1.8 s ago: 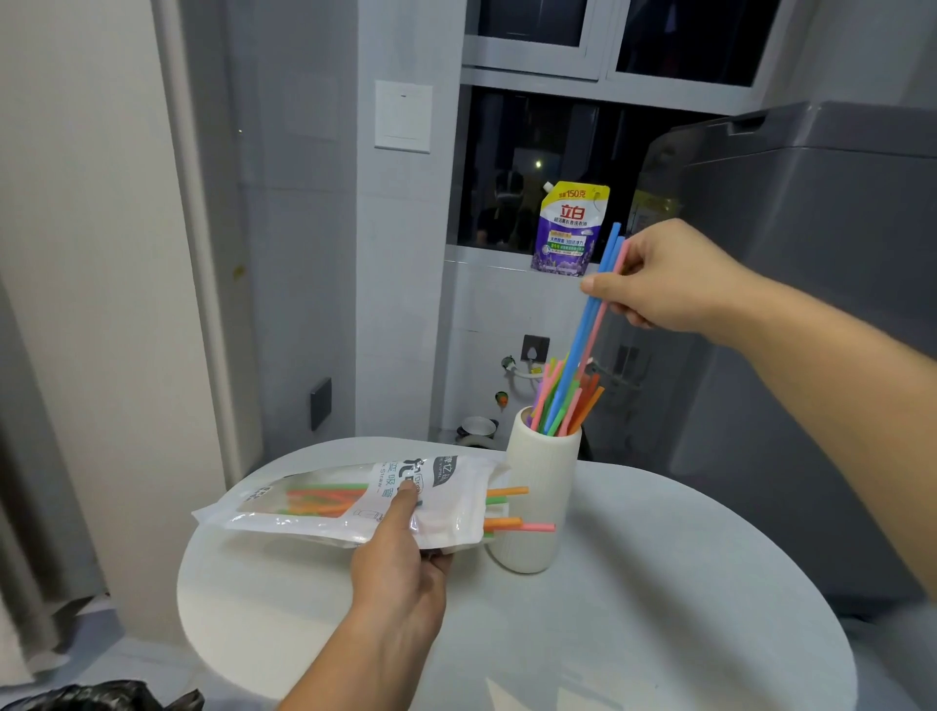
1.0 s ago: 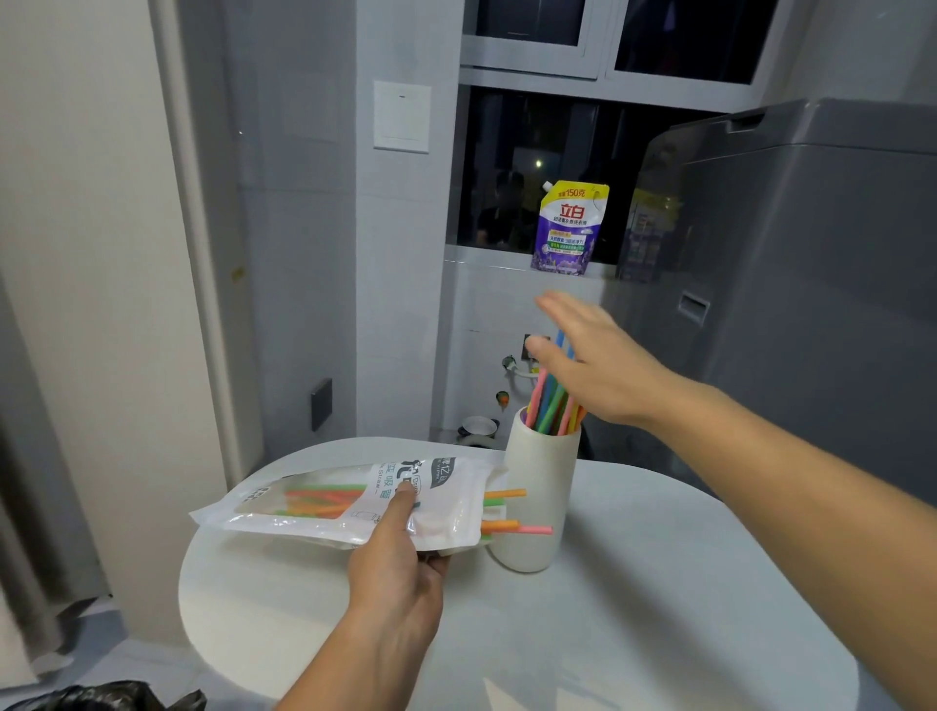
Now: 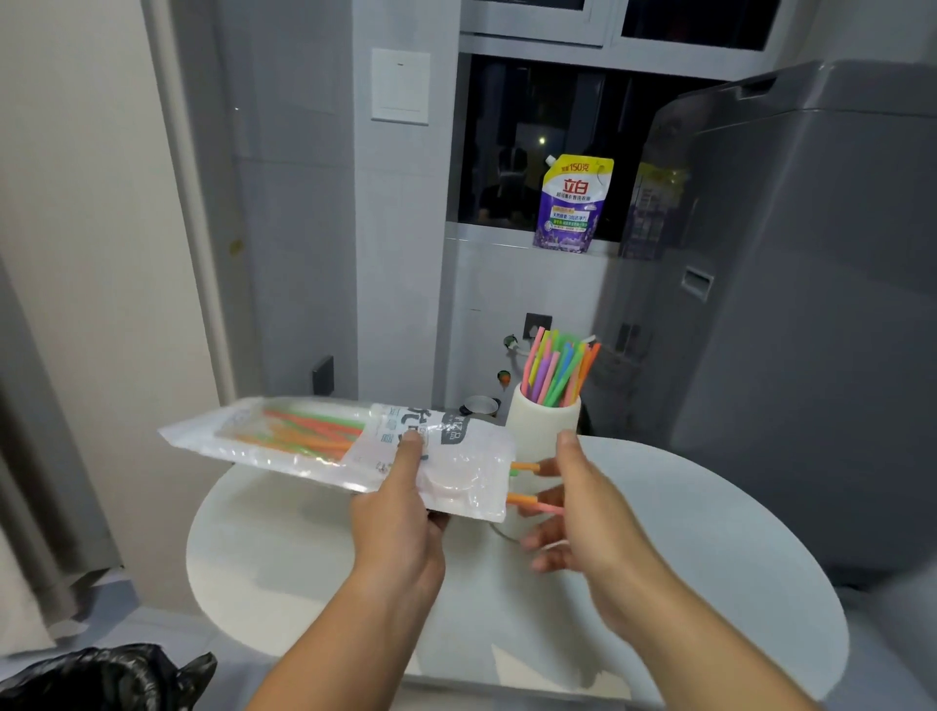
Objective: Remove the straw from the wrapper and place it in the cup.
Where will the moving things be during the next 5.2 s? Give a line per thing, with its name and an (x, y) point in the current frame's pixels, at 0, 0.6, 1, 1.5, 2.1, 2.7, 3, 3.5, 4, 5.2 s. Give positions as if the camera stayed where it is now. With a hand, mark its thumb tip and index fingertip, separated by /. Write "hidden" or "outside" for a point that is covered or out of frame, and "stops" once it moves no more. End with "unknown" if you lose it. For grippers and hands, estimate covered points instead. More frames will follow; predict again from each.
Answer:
clear plastic straw bag: (351, 447) (384, 394) (381, 461) (387, 466) (377, 466) (363, 463) (344, 465) (334, 470) (354, 469) (357, 468)
pair of red and orange straws: hidden hidden hidden (484, 464) (491, 456) (500, 443) (556, 412) (646, 337) (666, 299) (533, 368)
left hand: (419, 430)/(418, 424) (467, 424)/(456, 405) (447, 453)/(443, 445) (456, 449)/(449, 442) (442, 454)/(426, 444) (428, 445)/(412, 439) (407, 440)/(402, 436) (394, 441)/(390, 441) (409, 443)/(406, 442) (418, 444)/(410, 442)
right hand: (562, 431)/(527, 468) (566, 470)/(558, 507) (564, 448)/(553, 467) (556, 451)/(537, 456) (571, 452)/(562, 450) (589, 441)/(575, 440) (646, 395)/(633, 401) (753, 282)/(743, 289) (742, 222)/(754, 244) (528, 354)/(537, 321)

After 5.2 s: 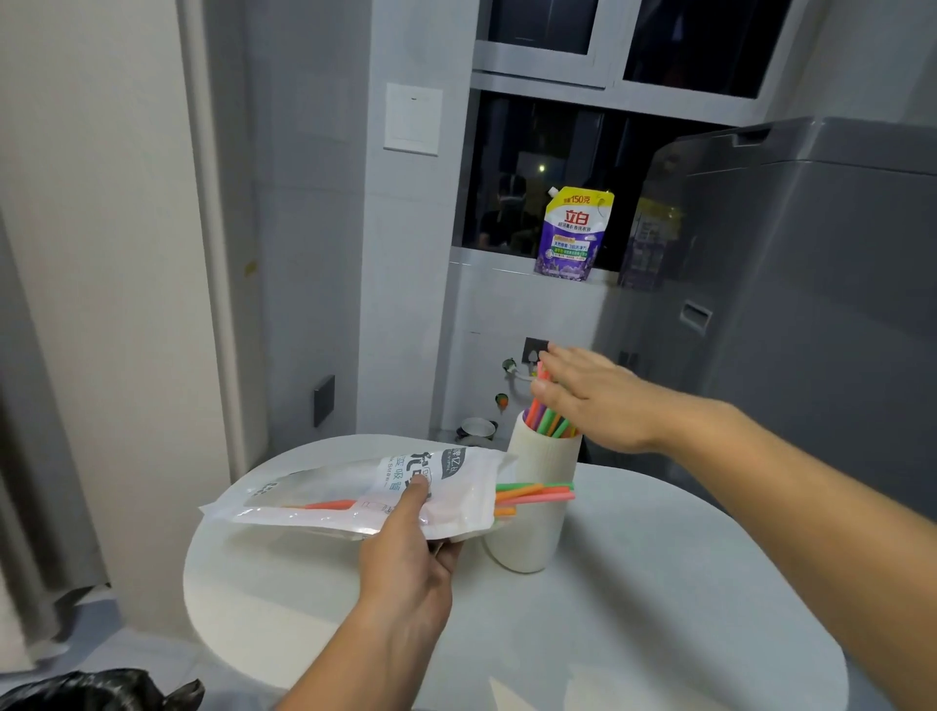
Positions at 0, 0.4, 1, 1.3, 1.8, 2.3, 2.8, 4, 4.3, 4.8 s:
clear plastic straw bag: (362, 493) (358, 476) (375, 481) (377, 481) (342, 489) (338, 489) (342, 488) (359, 489) (363, 482) (415, 406)
bunch of green, red and orange straws: (454, 498) (453, 483) (477, 479) (482, 479) (578, 408) (672, 357) (666, 339) (544, 403) (553, 404) hidden
bunch of orange, green and pink straws: hidden hidden hidden hidden (354, 501) (308, 507) (312, 503) (326, 503) (330, 495) (404, 433)
left hand: (424, 470)/(415, 467) (420, 451)/(412, 442) (442, 460)/(433, 451) (441, 461)/(431, 451) (404, 460)/(400, 457) (396, 464)/(392, 460) (405, 462)/(397, 460) (415, 467)/(409, 461) (419, 461)/(413, 453) (502, 474)/(484, 440)
right hand: (535, 385)/(543, 352) (533, 449)/(530, 488) (557, 457)/(549, 473) (553, 454)/(540, 476) (657, 354)/(653, 377) (776, 275)/(756, 300) (717, 257)/(733, 290) (537, 382)/(553, 349) (562, 347)/(572, 310) (566, 496)/(517, 481)

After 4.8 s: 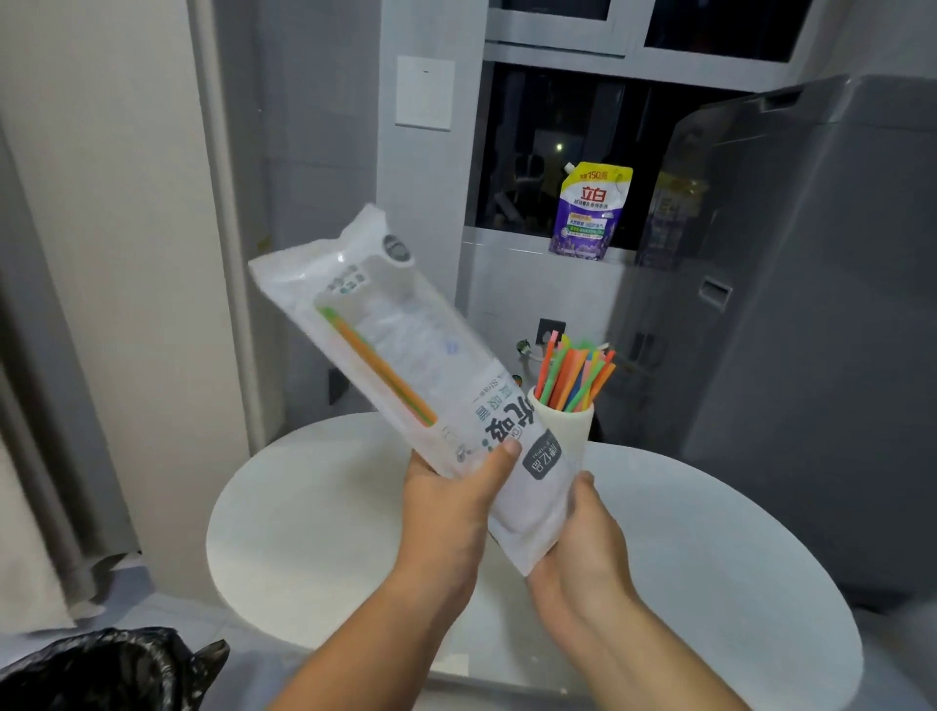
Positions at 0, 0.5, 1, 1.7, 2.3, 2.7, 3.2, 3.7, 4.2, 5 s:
clear plastic straw bag: (425, 378) (414, 351) (381, 395) (373, 394) (368, 410) (359, 411) (338, 428) (321, 443) (363, 452) (367, 451)
bunch of orange, green and pink straws: (414, 405) (432, 417) (434, 462) (443, 457) (422, 455) (447, 462) (562, 422) (678, 367) (742, 281) (696, 312)
left hand: (512, 445)/(494, 413) (493, 427)/(479, 399) (454, 418)/(435, 401) (445, 413)/(422, 394) (432, 420)/(416, 400) (424, 420)/(410, 400) (397, 410)/(400, 398) (380, 423)/(375, 414) (414, 440)/(408, 429) (419, 440)/(411, 430)
right hand: (576, 469)/(527, 454) (553, 491)/(511, 507) (518, 475)/(502, 496) (523, 481)/(523, 498) (528, 468)/(521, 486) (531, 477)/(526, 486) (633, 405)/(632, 414) (766, 329)/(768, 343) (818, 201)/(825, 212) (728, 257)/(750, 264)

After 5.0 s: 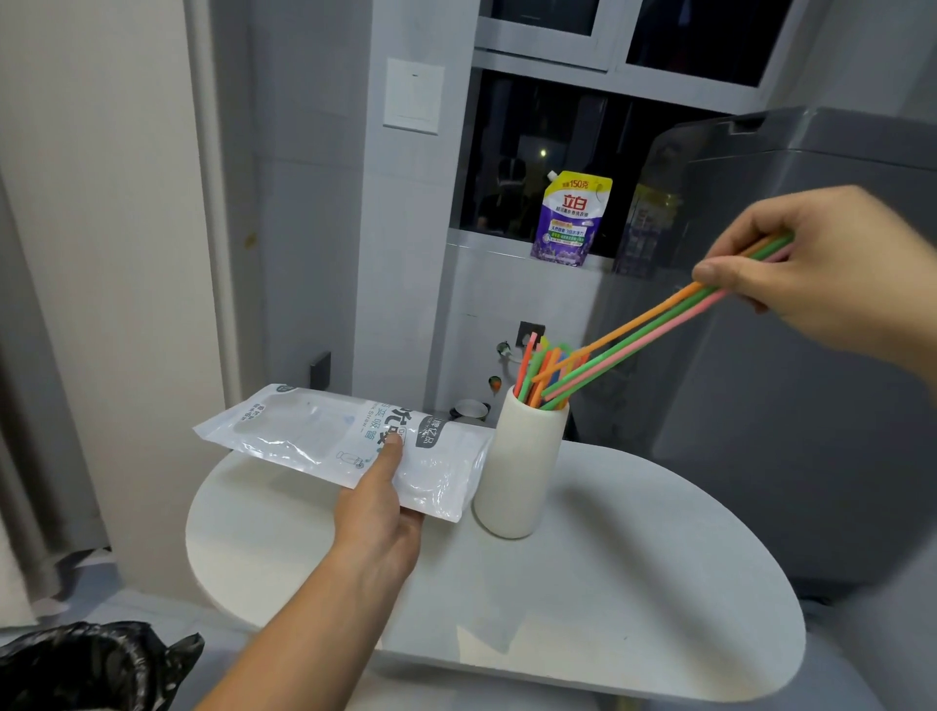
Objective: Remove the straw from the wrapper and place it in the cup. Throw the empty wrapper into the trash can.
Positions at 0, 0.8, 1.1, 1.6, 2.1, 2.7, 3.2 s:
clear plastic straw bag: (351, 444) (353, 448) (353, 450) (354, 451) (356, 451) (353, 442) (272, 495)
bunch of orange, green and pink straws: (662, 318) (621, 304) (605, 298) (570, 336) (540, 384) stops
left hand: (403, 434)/(394, 424) (405, 437)/(397, 426) (405, 439)/(397, 428) (403, 439)/(397, 429) (404, 440)/(398, 429) (402, 434)/(401, 423) (318, 498)/(339, 480)
right hand: (690, 269)/(709, 277) (638, 242)/(658, 250) (616, 233)/(636, 237) (569, 288)/(584, 289) (519, 332)/(527, 312) (543, 323)/(550, 302) (419, 497)/(390, 531)

